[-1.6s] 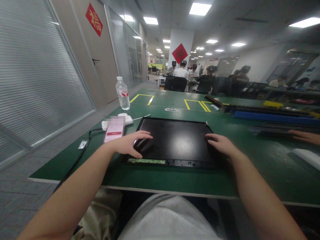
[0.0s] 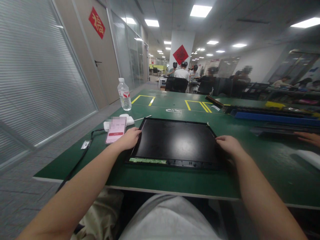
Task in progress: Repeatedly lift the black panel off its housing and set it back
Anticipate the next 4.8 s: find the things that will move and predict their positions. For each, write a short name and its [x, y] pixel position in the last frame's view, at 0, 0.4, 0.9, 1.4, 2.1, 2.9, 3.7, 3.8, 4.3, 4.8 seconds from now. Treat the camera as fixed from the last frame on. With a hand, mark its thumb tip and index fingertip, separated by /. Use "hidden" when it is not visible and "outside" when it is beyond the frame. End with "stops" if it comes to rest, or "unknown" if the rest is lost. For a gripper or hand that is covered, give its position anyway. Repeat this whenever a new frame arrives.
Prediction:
left hand: [138, 135]/[143, 133] [139, 136]/[143, 133] [139, 135]/[143, 133] [139, 136]/[144, 133] [138, 136]/[143, 131] [143, 131]/[141, 123] [146, 135]/[145, 125] [146, 136]/[146, 126] [146, 133]/[147, 124] [145, 133]/[146, 123]

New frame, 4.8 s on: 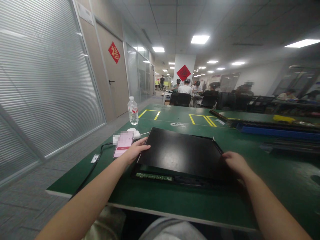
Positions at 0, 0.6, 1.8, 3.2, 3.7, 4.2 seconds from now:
black flat panel: [182, 151] [182, 151] [185, 142] hidden [239, 142] hidden
left hand: [151, 147]/[152, 138] [151, 147]/[153, 137] [145, 139]/[148, 128] [153, 155]/[156, 149] stops

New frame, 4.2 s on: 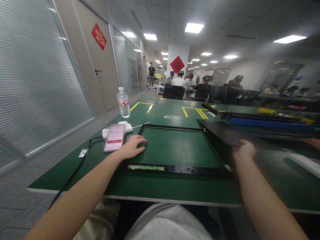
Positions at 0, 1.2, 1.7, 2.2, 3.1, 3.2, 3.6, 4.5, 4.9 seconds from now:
black flat panel: hidden [221, 134] [221, 134] [221, 134] [221, 134] [220, 133] [220, 132] [194, 131] [185, 135]
left hand: [147, 148]/[148, 143] [141, 145]/[148, 143] [137, 146]/[147, 143] [140, 146]/[147, 143] [143, 145]/[147, 144] [142, 146]/[147, 144] [141, 145]/[147, 143] [132, 126]/[142, 127] [133, 127]/[145, 129]

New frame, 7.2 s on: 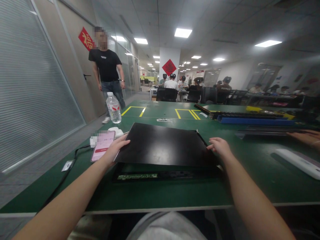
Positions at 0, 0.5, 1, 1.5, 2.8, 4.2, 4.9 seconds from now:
left hand: [132, 141]/[133, 134] [134, 142]/[136, 137] [133, 140]/[132, 138] [134, 140]/[132, 139] [134, 141]/[132, 139] [134, 142]/[132, 140] [134, 148]/[133, 148]

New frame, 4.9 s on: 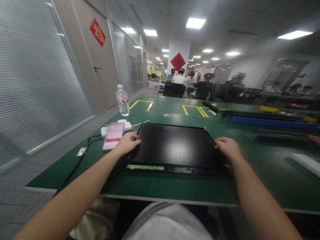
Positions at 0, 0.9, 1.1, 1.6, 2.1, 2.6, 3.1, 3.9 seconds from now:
left hand: [142, 141]/[140, 141] [140, 140]/[140, 142] [140, 140]/[140, 142] [139, 140]/[139, 141] [140, 140]/[141, 138] [146, 152]/[148, 143] [140, 161]/[150, 145] [138, 162]/[151, 146]
right hand: [217, 143]/[215, 142] [217, 143]/[215, 142] [217, 143]/[215, 142] [218, 144]/[215, 142] [217, 144]/[214, 142] [211, 144]/[206, 141] [208, 147]/[202, 143] [208, 147]/[203, 144]

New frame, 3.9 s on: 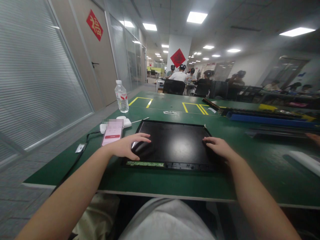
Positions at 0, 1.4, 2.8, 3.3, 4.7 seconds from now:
left hand: [138, 159]/[151, 143] [136, 138]/[141, 136] [136, 138]/[141, 135] [135, 139]/[141, 133] unknown
right hand: [207, 144]/[202, 141] [217, 148]/[210, 143] stops

